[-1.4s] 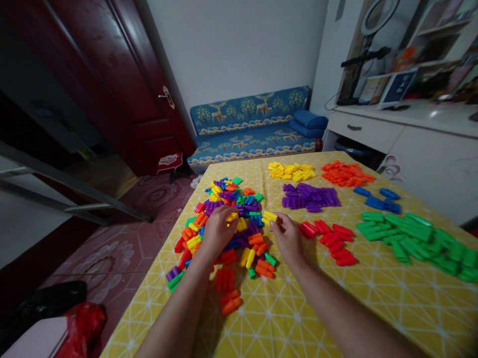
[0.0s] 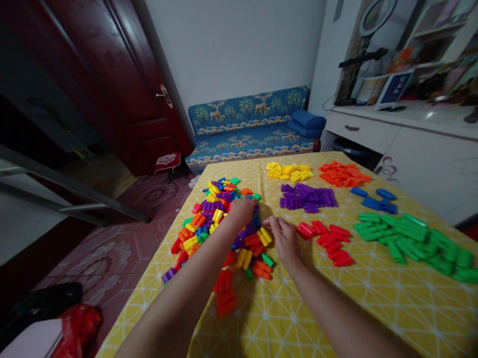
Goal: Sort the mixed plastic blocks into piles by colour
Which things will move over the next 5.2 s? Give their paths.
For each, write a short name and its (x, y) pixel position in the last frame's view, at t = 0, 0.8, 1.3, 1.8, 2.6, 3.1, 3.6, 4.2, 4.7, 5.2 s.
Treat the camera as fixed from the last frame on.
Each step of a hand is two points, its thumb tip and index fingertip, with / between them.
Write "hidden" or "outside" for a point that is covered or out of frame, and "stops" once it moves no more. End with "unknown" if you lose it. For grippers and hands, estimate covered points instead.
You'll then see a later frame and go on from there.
purple plastic block: hidden (251, 219) (296, 190) (285, 190) (285, 190) hidden hidden hidden hidden hidden
purple plastic block: hidden hidden (245, 219) (246, 212) (255, 224) (283, 192) (280, 192) (280, 192) hidden hidden
bunch of orange blocks: (254, 244) (254, 244) (254, 244) (254, 244) (254, 244) (254, 244) (254, 244) (264, 225) stops
left hand: (252, 211)/(255, 204) (260, 216)/(259, 224) (253, 220)/(255, 209) (247, 220)/(252, 205) (249, 226)/(260, 224) (241, 221)/(253, 216) (238, 218)/(247, 214) (241, 216)/(248, 213) (242, 213)/(247, 212) (250, 222)/(249, 221)
right hand: (272, 217)/(264, 225) (262, 225)/(261, 220) (295, 194)/(296, 191) (268, 218)/(266, 209) (258, 228)/(258, 221) (283, 194)/(282, 189) (256, 274)/(252, 232) (258, 229)/(256, 215) (258, 229)/(256, 218) (262, 223)/(258, 220)

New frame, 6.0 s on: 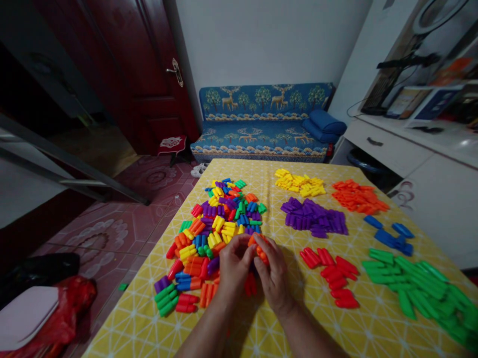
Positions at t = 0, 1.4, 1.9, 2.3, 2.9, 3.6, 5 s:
yellow plastic block: (266, 255) (266, 255) (266, 255) (254, 245) (253, 249) stops
bunch of orange blocks: (258, 249) (360, 189) (361, 191) hidden hidden hidden hidden
bunch of blue blocks: (254, 228) (254, 228) (254, 228) (254, 228) (254, 228) hidden (265, 241)
left hand: (256, 245)/(253, 240) (249, 247)/(253, 243) (248, 247)/(252, 242) (248, 247)/(253, 241) (237, 226)/(250, 222) (242, 224)/(248, 223) (271, 236)/(265, 247)
right hand: (259, 257)/(255, 236) (364, 176)/(366, 176) (273, 264)/(268, 245) (256, 248)/(249, 238) (266, 240)/(262, 237) (265, 240)/(260, 238) (267, 239)/(268, 229)

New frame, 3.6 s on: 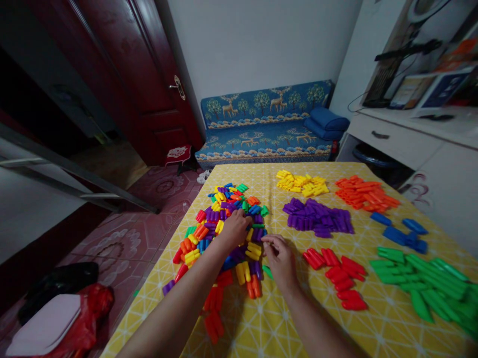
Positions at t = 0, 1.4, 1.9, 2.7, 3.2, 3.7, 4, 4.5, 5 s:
bunch of blue blocks: hidden (264, 243) (264, 240) (281, 244) (330, 235) (366, 228) (369, 227) (373, 232) (373, 232)
left hand: (245, 228)/(250, 226) (270, 238)/(265, 249) (254, 233)/(262, 228) (254, 240)/(259, 233) (253, 240)/(260, 235) (253, 241)/(260, 235) (252, 241)/(260, 236) (253, 239)/(259, 236) (260, 222)/(264, 217)
right hand: (267, 242)/(262, 241) (267, 241)/(268, 232) (271, 240)/(270, 226) (285, 235)/(281, 230) unknown

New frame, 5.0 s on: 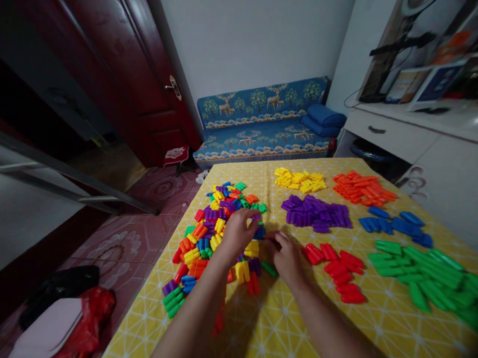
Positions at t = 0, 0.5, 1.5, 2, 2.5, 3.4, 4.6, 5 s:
green plastic block: hidden hidden (248, 233) (243, 231) (250, 237) (408, 256) hidden hidden
green plastic block: hidden hidden hidden hidden hidden hidden (305, 240) (371, 249)
left hand: (258, 220)/(263, 215) (263, 216)/(261, 205) (250, 227)/(247, 224) (238, 223)/(238, 225) (244, 227)/(241, 228) (239, 229)/(241, 222) (267, 256)/(265, 238) (261, 248)/(261, 234)
right hand: (270, 242)/(265, 240) (271, 240)/(264, 240) (261, 242)/(261, 230) (261, 245)/(256, 239) (259, 245)/(260, 227) (405, 256)/(407, 250) (308, 241)/(306, 232) (371, 237)/(371, 236)

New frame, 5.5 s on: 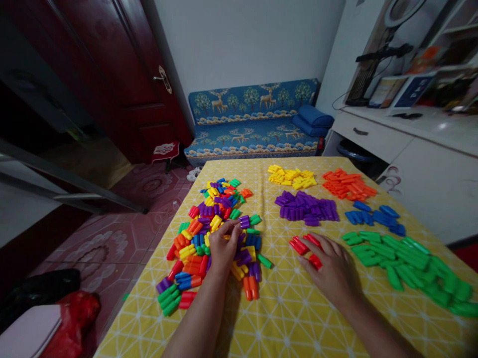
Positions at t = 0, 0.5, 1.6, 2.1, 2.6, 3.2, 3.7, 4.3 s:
purple plastic block: (244, 222) (242, 222) (252, 240) (282, 219) (289, 209) (289, 213) stops
bunch of red blocks: (313, 254) (302, 245) (306, 247) stops
left hand: (239, 225)/(240, 222) (242, 223)/(246, 216) (245, 229)/(251, 221) (245, 231)/(248, 223) (246, 233)/(250, 231) (235, 217)/(240, 209) (241, 214)/(241, 211) (241, 222)/(242, 215)
right hand: (302, 255)/(301, 240) (294, 247)/(290, 237) (266, 251)/(259, 231) (283, 221)/(278, 214) (286, 208)/(287, 201) (256, 230)/(249, 215) (254, 230)/(251, 219) (255, 228)/(250, 223)

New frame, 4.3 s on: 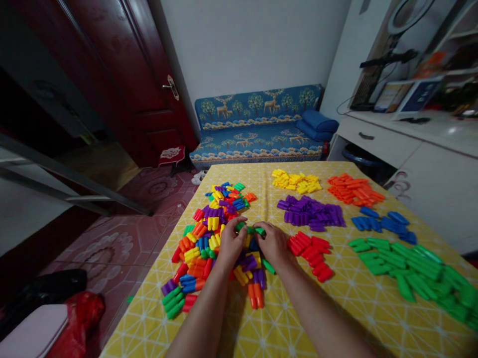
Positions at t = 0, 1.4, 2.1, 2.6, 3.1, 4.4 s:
green plastic block: (258, 232) (284, 245) (300, 244) (370, 276) (370, 274) hidden
green plastic block: (241, 228) (252, 232) (252, 232) (252, 233) (251, 232) (351, 248)
left hand: (246, 226)/(246, 219) (250, 236)/(255, 228) (251, 235)/(255, 228) (250, 236)/(255, 227) (251, 235)/(255, 227) (254, 233)/(257, 232)
right hand: (259, 232)/(254, 227) (280, 248)/(276, 238) (299, 249)/(294, 236) (367, 278)/(360, 263) (314, 260)/(307, 250) (340, 245)/(337, 237)

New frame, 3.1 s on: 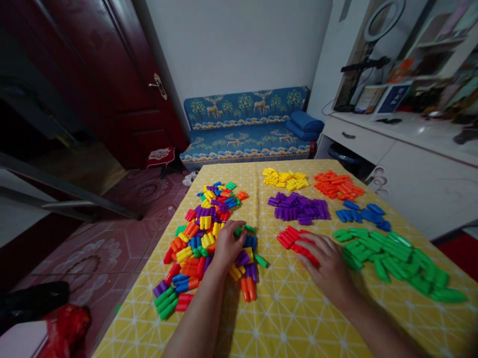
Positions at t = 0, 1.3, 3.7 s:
green plastic block: (243, 229) (336, 238) (337, 241)
right hand: (302, 252)/(296, 243) (325, 237)/(323, 229) (287, 247)/(282, 232)

